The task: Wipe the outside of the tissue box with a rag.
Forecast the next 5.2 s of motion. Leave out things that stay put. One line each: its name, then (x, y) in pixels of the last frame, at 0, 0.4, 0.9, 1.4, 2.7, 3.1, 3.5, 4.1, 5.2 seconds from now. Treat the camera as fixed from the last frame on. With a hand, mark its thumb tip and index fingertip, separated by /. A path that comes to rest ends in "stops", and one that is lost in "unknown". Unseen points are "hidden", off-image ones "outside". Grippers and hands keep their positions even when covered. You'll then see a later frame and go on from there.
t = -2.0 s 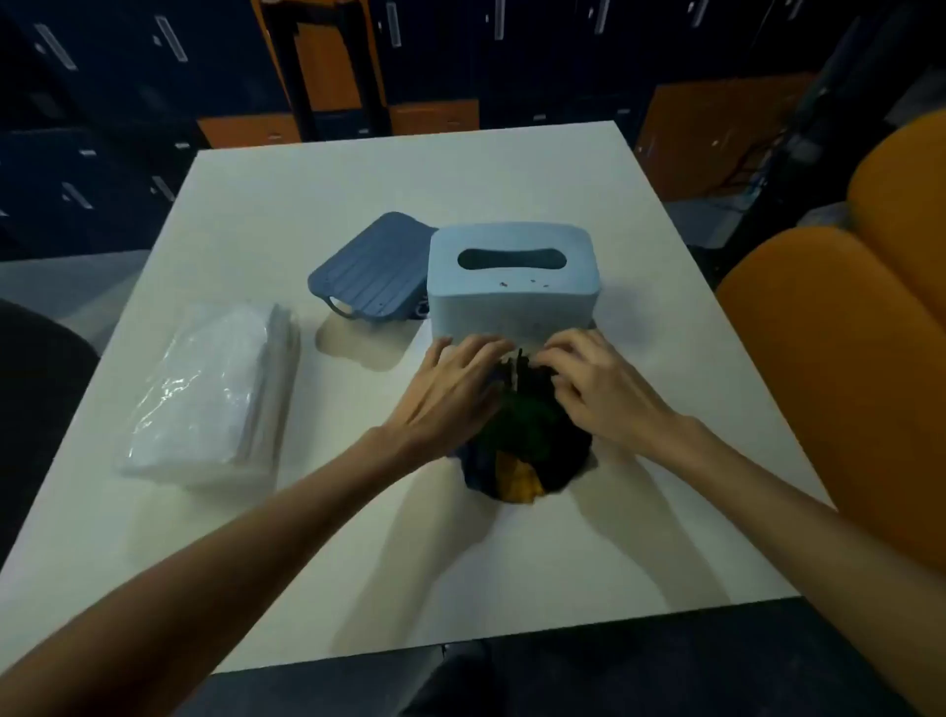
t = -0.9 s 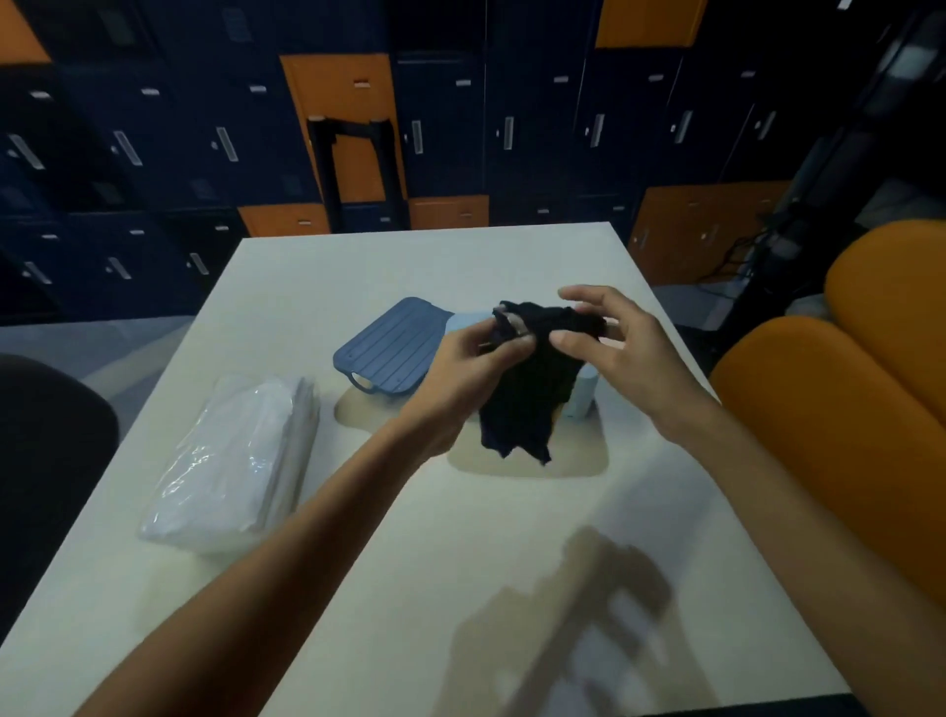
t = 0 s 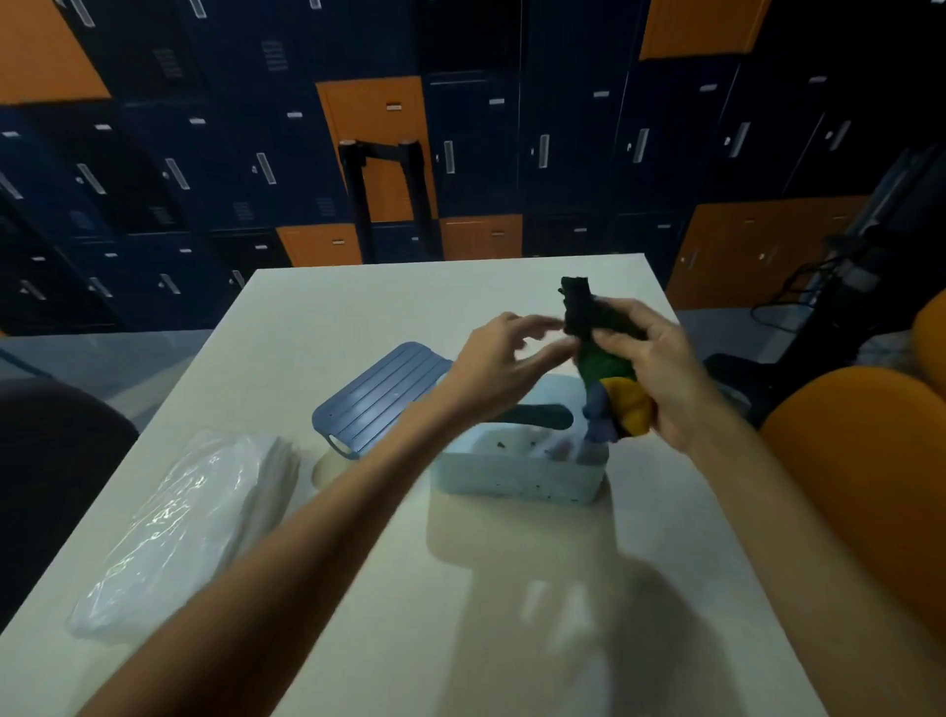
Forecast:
dark green, yellow and blue rag: (606, 367) (584, 396) (579, 411) (602, 433) (572, 396) (571, 386) (588, 410) (572, 448) (569, 457)
left hand: (573, 339)/(559, 314) (486, 468)/(466, 369) (482, 473)/(472, 374) stops
right hand: (597, 330)/(585, 301) (576, 379)/(572, 358) (580, 434)/(568, 400) (595, 421)/(578, 407) (564, 402)/(546, 380) (572, 401)/(552, 377) (597, 436)/(573, 406) (594, 506)/(564, 449) (601, 499)/(558, 444)

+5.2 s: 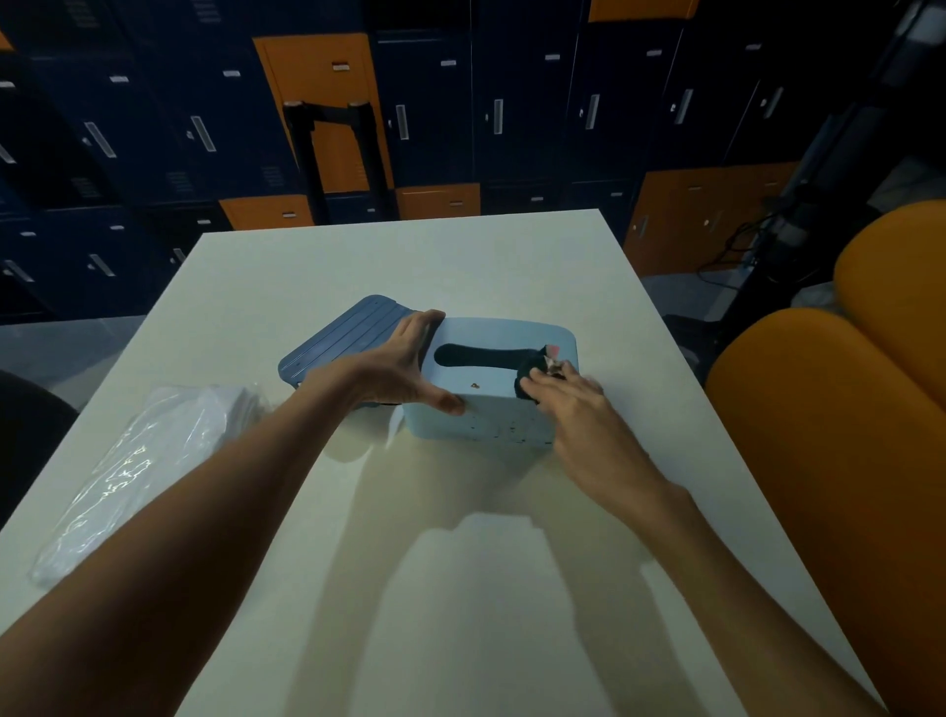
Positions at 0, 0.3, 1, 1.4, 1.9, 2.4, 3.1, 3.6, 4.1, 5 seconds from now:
dark green, yellow and blue rag: (538, 381) (581, 406) (523, 369) (517, 393) (535, 396) (545, 401) (499, 367) (514, 369) (520, 367) (479, 373)
right hand: (569, 416)/(527, 370) (531, 417)/(496, 375) (519, 389)/(509, 364) (490, 380)/(476, 357) (502, 389)/(492, 358) (531, 405)/(512, 373) (480, 333)/(484, 307) (501, 316)/(488, 301) (506, 319)/(494, 308) (450, 328)/(426, 316)

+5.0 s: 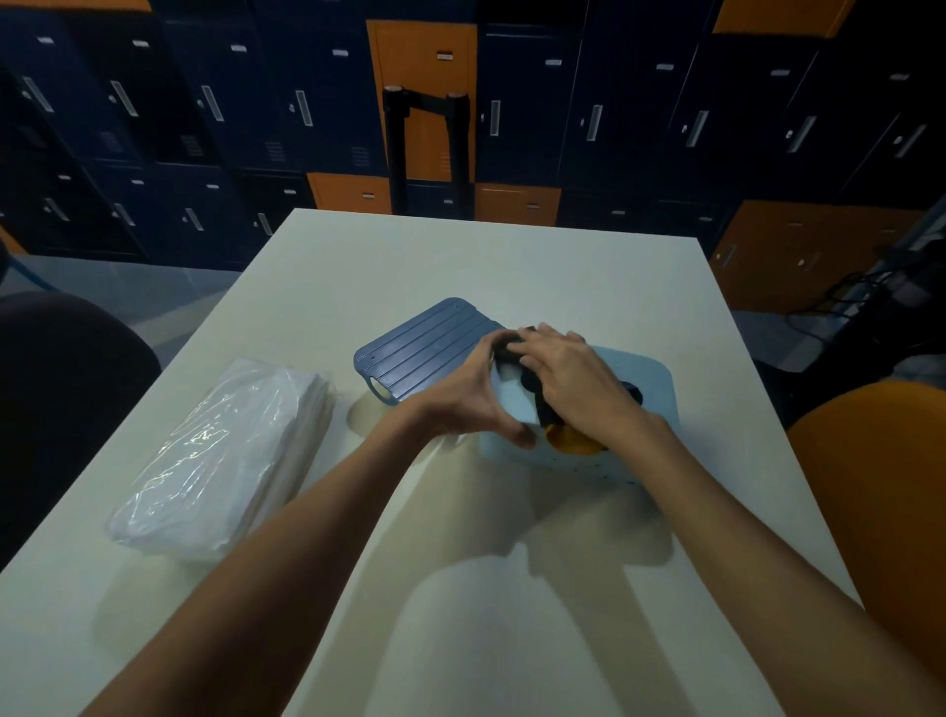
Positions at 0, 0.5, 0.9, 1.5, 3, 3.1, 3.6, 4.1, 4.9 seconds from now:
dark green, yellow and blue rag: (556, 405) (577, 395) (606, 400) (650, 451) (623, 367) (633, 370) (644, 409) (668, 426) (703, 474)
left hand: (534, 442)/(521, 342) (533, 442)/(520, 343) (532, 446)/(521, 341) (534, 443)/(521, 344) (533, 445)/(522, 347) (534, 444)/(522, 348) (533, 445)/(522, 347) (538, 447)/(526, 348) (642, 418)/(589, 416)
right hand: (534, 353)/(509, 335) (537, 363)/(517, 346) (525, 413)/(504, 394) (607, 435)/(594, 407) (637, 359)/(620, 336) (664, 353)/(650, 332) (636, 414)/(642, 383) (659, 418)/(669, 396) (732, 450)/(713, 434)

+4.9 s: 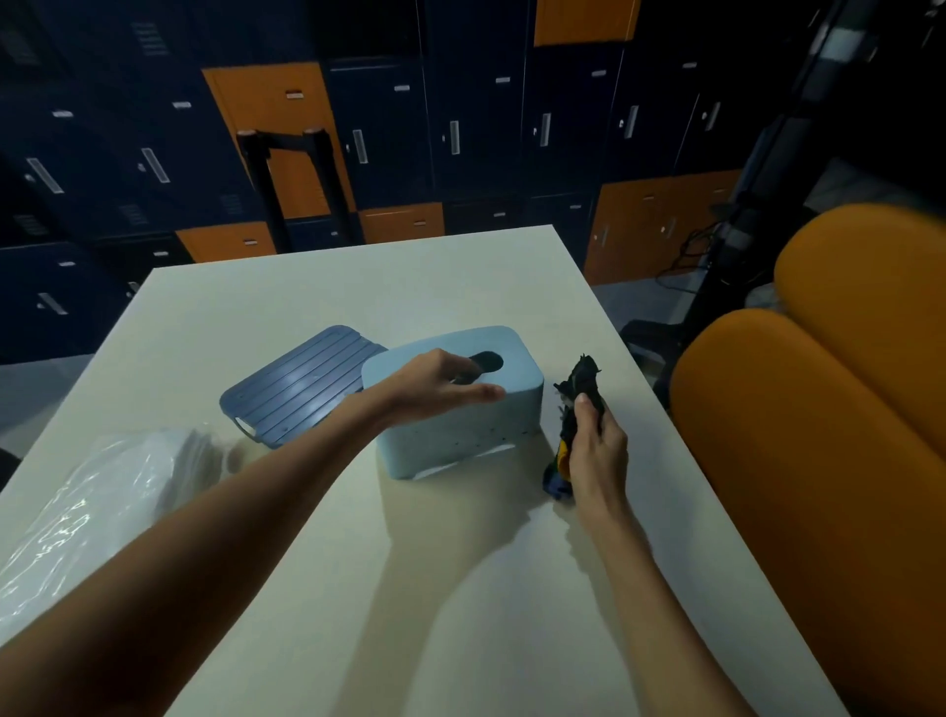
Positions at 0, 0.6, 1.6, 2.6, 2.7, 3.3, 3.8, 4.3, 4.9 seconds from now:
dark green, yellow and blue rag: (572, 424) (513, 431) (511, 446) (535, 445) (507, 458) (448, 489) (461, 470) (463, 466) (504, 433)
left hand: (504, 388)/(465, 400) (511, 380)/(487, 390) (507, 380)/(491, 375) (508, 385)/(486, 403) (508, 383)/(487, 396) (508, 383)/(492, 379) (507, 382)/(492, 389) (505, 372)/(497, 395) (496, 366)/(491, 383)
right hand: (586, 397)/(575, 388) (532, 423)/(540, 401) (521, 430)/(554, 383) (555, 411)/(570, 397) (527, 425)/(551, 407) (482, 454)/(498, 439) (493, 440)/(512, 427) (479, 436)/(497, 413) (520, 407)/(531, 379)

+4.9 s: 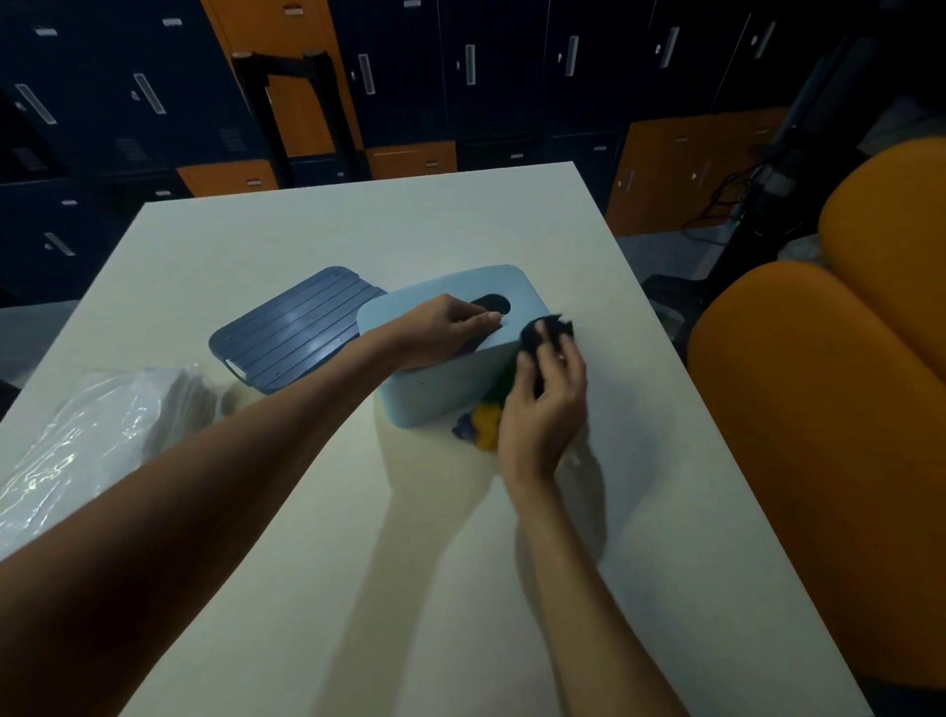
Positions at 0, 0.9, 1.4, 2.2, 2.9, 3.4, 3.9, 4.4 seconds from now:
dark green, yellow and blue rag: (507, 384) (473, 410) (444, 437) (525, 369) (435, 401) (443, 397) (500, 402) (471, 391)
right hand: (526, 357)/(539, 327) (506, 390)/(518, 360) (476, 411)/(480, 387) (537, 362)/(553, 324) (430, 416)/(457, 371) (439, 409)/(461, 362) (526, 369)/(535, 354) (461, 391)/(477, 355)

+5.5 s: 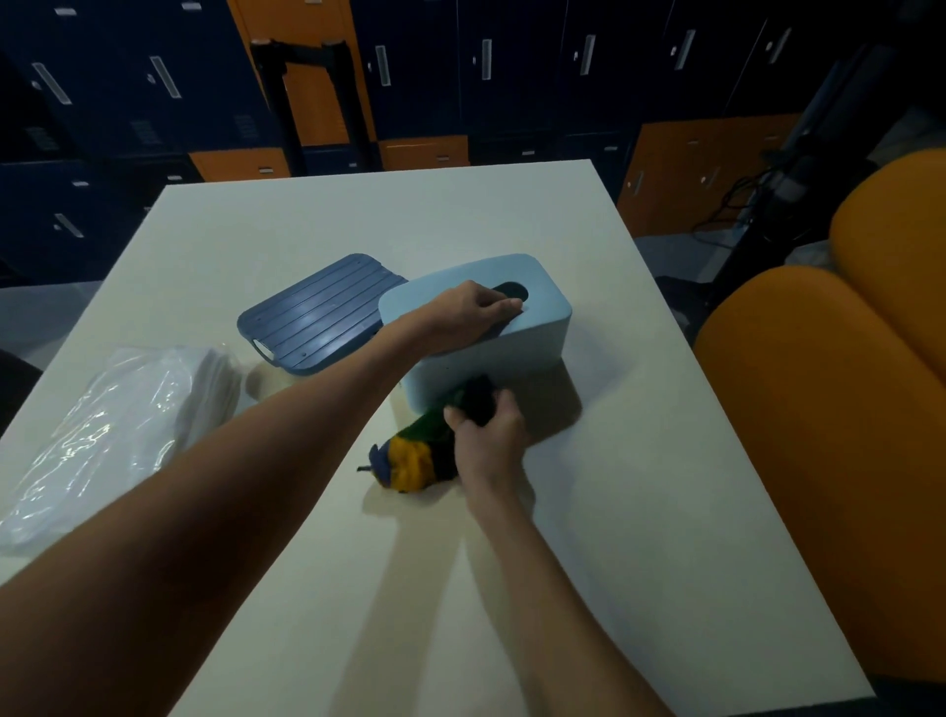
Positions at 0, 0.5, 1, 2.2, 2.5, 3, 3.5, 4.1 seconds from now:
dark green, yellow and blue rag: (430, 442) (575, 435) (489, 383) (423, 408) (500, 380) (488, 394) (462, 416) (450, 386)
light blue tissue box: (476, 331) (476, 331) (480, 319) (484, 310) (482, 320) (484, 320) (484, 319) (483, 310)
left hand: (521, 300)/(515, 315) (463, 308)/(448, 313) (468, 313)/(450, 333) (467, 314)/(450, 342) (466, 315)/(453, 343) (465, 317)/(451, 341) (466, 316)/(444, 348) (461, 314)/(449, 339)
right hand: (453, 406)/(472, 387) (585, 415)/(600, 393) (498, 362)/(508, 342) (422, 416)/(432, 376) (528, 358)/(537, 325) (515, 379)/(505, 360) (492, 392)/(487, 375) (449, 376)/(477, 330)

